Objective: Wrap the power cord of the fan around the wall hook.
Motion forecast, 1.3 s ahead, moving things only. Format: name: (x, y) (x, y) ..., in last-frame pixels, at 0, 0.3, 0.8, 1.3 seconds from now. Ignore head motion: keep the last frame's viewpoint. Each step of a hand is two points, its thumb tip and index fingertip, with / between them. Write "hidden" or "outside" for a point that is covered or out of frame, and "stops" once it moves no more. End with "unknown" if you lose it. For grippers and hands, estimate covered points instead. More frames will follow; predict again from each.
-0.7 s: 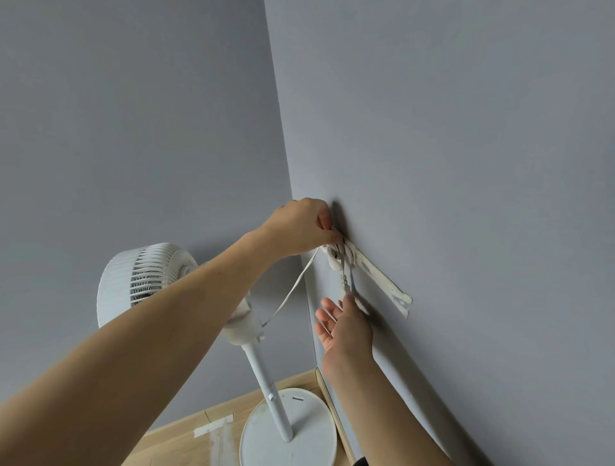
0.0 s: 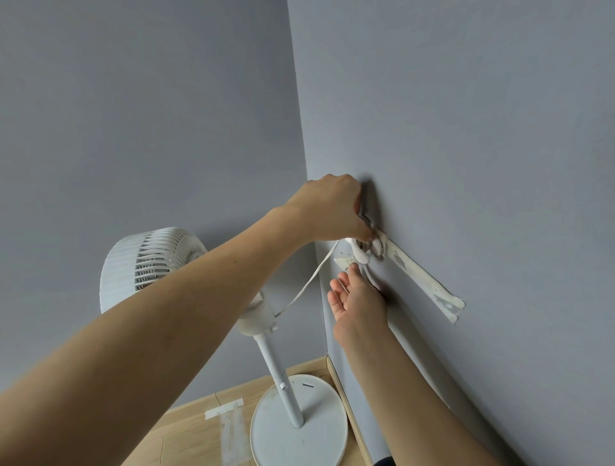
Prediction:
right hand: (347, 265)/(338, 270) (350, 271)/(341, 273) (362, 298)/(348, 297) (350, 305)/(339, 302)

